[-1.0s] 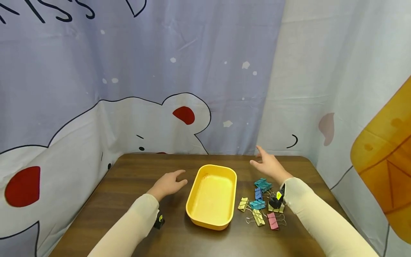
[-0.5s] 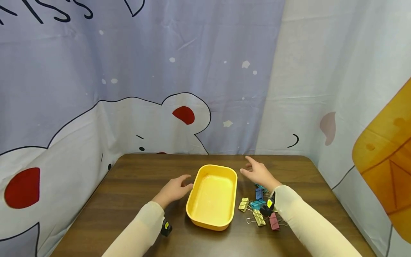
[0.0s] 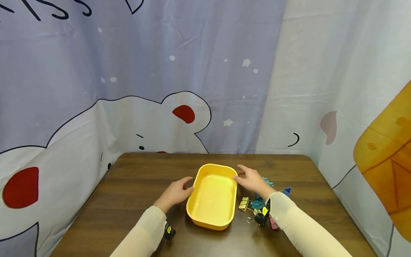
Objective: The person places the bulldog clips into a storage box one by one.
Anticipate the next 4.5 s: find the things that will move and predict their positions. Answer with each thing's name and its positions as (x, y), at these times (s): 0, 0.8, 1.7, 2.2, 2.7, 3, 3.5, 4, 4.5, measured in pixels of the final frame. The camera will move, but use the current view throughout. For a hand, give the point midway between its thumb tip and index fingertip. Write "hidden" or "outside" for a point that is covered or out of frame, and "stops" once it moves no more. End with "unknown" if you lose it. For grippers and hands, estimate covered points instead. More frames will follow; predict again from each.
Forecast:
yellow plastic storage box: (212, 196) (213, 195) (217, 188) stops
right hand: (235, 170) (232, 172) (233, 165) (233, 164) (233, 163) (238, 157) (266, 157) (280, 176) (281, 182)

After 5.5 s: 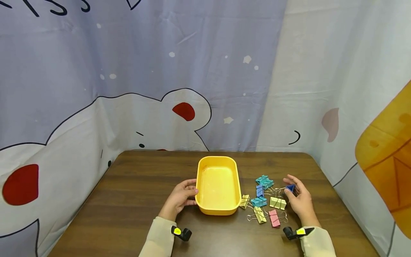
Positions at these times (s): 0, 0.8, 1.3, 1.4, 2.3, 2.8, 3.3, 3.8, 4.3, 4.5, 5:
blue bulldog clip: (290, 188) (291, 186) (291, 185) (291, 185) (273, 176) (259, 172) (243, 171) (234, 173) (218, 192) stops
right hand: (284, 181) (285, 179) (285, 179) (285, 180) (268, 170) (254, 167) (239, 166) (229, 168) (231, 166) (235, 166) (250, 164)

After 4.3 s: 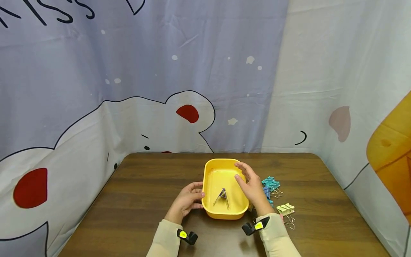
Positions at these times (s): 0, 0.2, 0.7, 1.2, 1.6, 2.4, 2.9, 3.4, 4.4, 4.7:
right hand: (236, 168) (240, 167) (255, 165) (264, 167) (270, 168) (275, 170) (283, 184) (280, 193) (283, 197) (284, 194)

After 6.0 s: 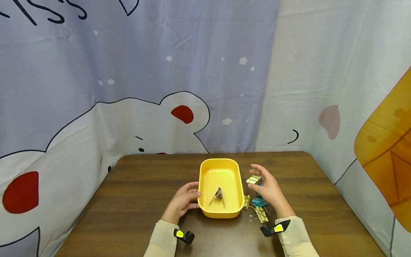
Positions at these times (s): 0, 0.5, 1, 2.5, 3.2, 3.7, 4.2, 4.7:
yellow bulldog clip: (254, 180) (244, 180) (236, 183) (233, 198) stops
right hand: (249, 174) (239, 175) (231, 178) (265, 174) (287, 197) (287, 211) (282, 215) (281, 210)

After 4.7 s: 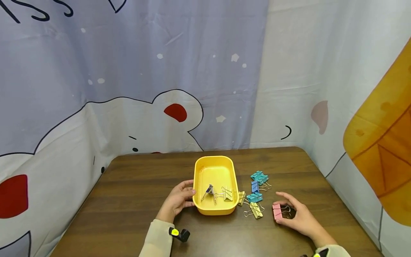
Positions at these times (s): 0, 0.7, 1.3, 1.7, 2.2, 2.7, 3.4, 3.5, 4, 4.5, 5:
pink bulldog clip: (277, 212) (275, 187) (270, 179) (261, 178) (248, 177) (234, 177) (224, 180) (222, 182) (218, 201) stops
right hand: (275, 205) (274, 182) (270, 176) (261, 174) (248, 172) (233, 173) (222, 177) (221, 177) (229, 172) (251, 164) (260, 166)

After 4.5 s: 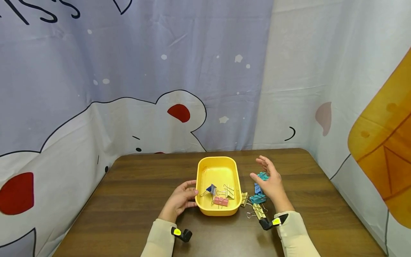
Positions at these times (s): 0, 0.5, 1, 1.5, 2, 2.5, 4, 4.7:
teal bulldog clip: (265, 178) (265, 178) (265, 178) (265, 178) (265, 180) (265, 179) (271, 172) (254, 171)
right hand: (254, 165) (263, 167) (268, 171) (265, 175) (264, 174) (265, 175) (270, 167) (253, 166)

